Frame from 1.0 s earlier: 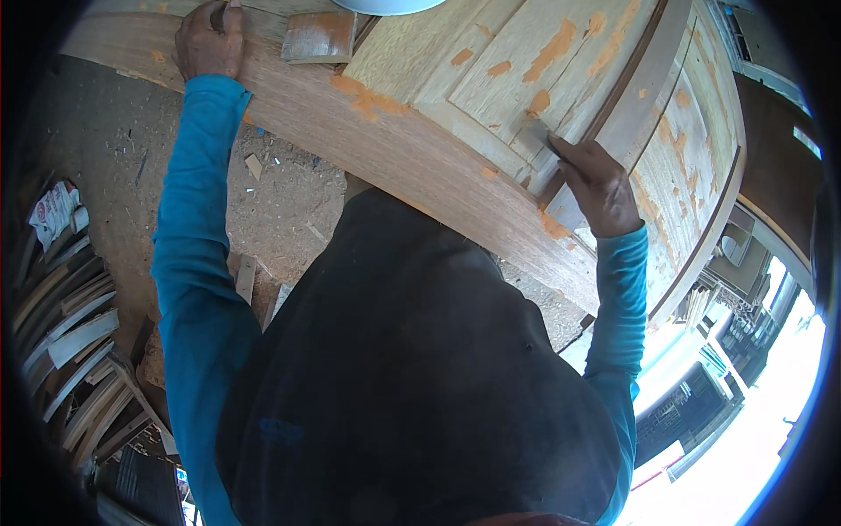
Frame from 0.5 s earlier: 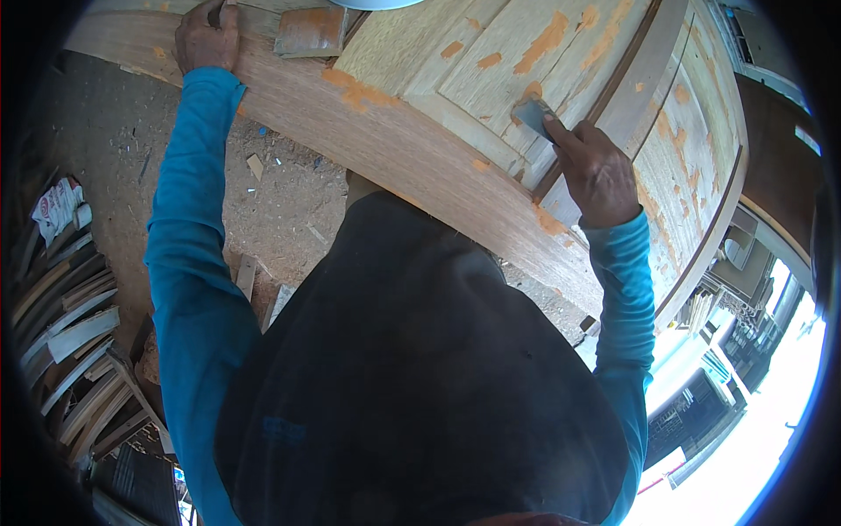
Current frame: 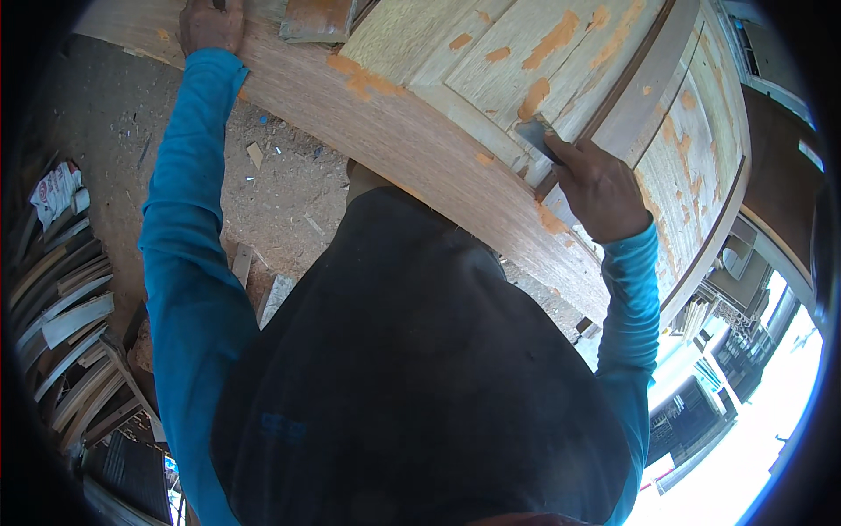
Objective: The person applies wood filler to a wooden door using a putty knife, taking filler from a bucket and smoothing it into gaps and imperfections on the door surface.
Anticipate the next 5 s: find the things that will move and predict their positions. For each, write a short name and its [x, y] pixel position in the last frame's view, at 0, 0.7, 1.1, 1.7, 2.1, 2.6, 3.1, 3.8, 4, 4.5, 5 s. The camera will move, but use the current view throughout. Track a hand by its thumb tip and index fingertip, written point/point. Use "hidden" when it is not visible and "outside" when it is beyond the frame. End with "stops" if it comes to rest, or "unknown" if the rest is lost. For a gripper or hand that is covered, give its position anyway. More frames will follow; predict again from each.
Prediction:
metal putty knife: [539, 138] [525, 133] [547, 102] [552, 132] [589, 77] [583, 59] [574, 102] [562, 110] [579, 105] [553, 118] [603, 50]
right hand: [562, 163]/[550, 135] [548, 173]/[535, 140] [563, 140]/[559, 107] [574, 170]/[565, 138] [608, 108]/[596, 79] [611, 101]/[592, 68] [602, 129]/[581, 99] [593, 141]/[572, 112] [607, 136]/[589, 106] [586, 152]/[574, 126] [617, 82]/[612, 56]

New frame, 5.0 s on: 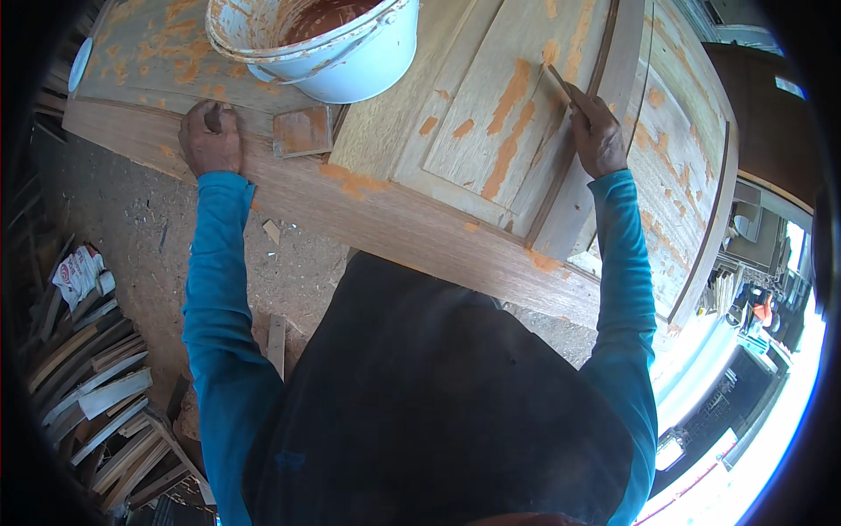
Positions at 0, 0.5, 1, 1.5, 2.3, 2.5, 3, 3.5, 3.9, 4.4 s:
metal putty knife: [560, 83] [562, 84] [561, 84] [555, 102] [544, 99] [547, 110] [547, 122] [539, 118] [589, 252] [490, 301]
left hand: [227, 109]/[211, 102] [226, 108]/[211, 102] [224, 107]/[209, 102] [225, 108]/[209, 102] [222, 106]/[206, 103] [222, 108]/[207, 103] [223, 108]/[208, 104] [227, 109]/[210, 103] [248, 115]/[228, 87] [250, 113]/[237, 82]
right hand: [580, 110]/[570, 86] [594, 103]/[567, 85] [594, 105]/[566, 82] [588, 121]/[561, 99] [582, 127]/[555, 103] [577, 132]/[553, 108] [575, 146]/[554, 122] [557, 148]/[544, 122] [579, 271]/[597, 256] [461, 306]/[481, 295]

